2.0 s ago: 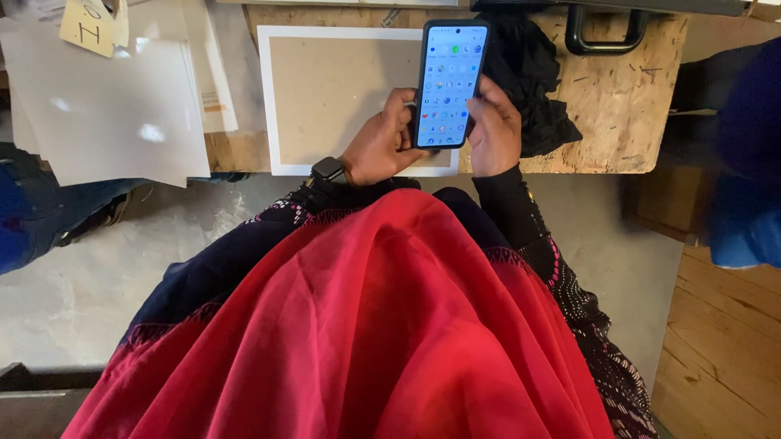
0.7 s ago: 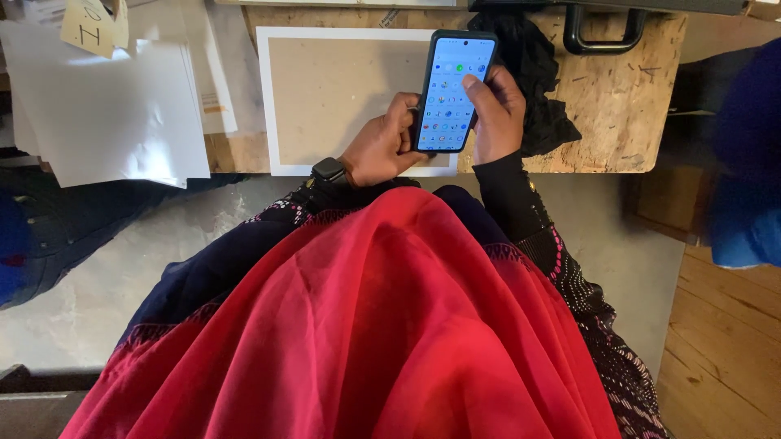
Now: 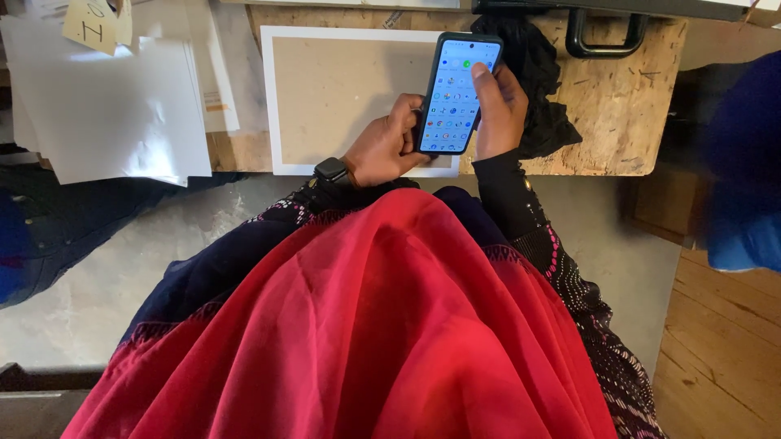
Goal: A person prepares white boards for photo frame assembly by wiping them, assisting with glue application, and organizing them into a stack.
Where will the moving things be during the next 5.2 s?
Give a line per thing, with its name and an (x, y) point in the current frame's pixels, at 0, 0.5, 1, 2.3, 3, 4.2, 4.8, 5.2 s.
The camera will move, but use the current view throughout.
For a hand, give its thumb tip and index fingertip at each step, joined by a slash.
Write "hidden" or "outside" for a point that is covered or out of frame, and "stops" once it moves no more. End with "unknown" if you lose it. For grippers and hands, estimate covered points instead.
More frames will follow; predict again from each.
right hand: (477, 69)/(472, 77) (483, 92)/(467, 74) (479, 104)/(465, 107) (480, 102)/(470, 101) (477, 103)/(472, 108) (478, 103)/(468, 102) (471, 103)/(463, 95) (475, 105)/(465, 93)

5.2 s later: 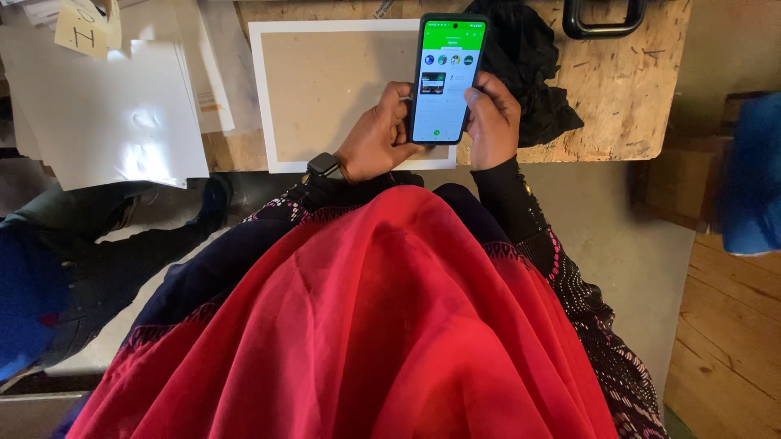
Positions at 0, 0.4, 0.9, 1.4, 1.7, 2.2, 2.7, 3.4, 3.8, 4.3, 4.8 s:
right hand: (469, 94)/(458, 82) (473, 92)/(460, 87) (469, 94)/(453, 85) (442, 75)/(453, 59) (439, 71)/(452, 61) (447, 70)/(455, 63) (475, 74)/(461, 82) (477, 74)/(455, 72) (483, 94)/(470, 66) (465, 121)/(451, 88) (449, 120)/(435, 78)

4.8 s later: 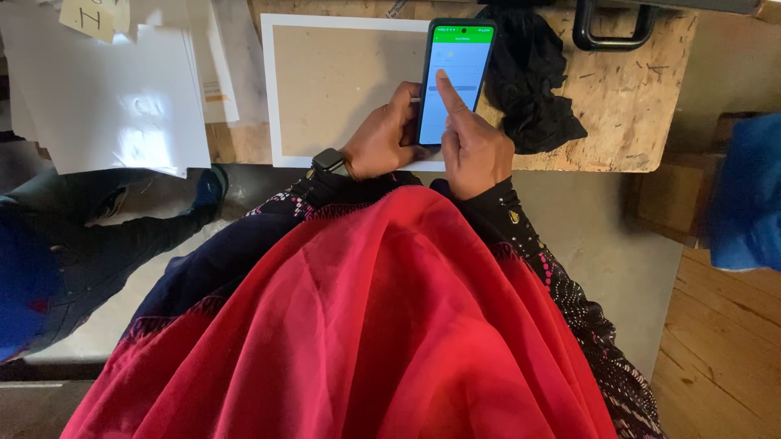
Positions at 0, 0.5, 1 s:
right hand: (458, 123)/(448, 81) (473, 133)/(457, 107) (474, 141)/(464, 113)

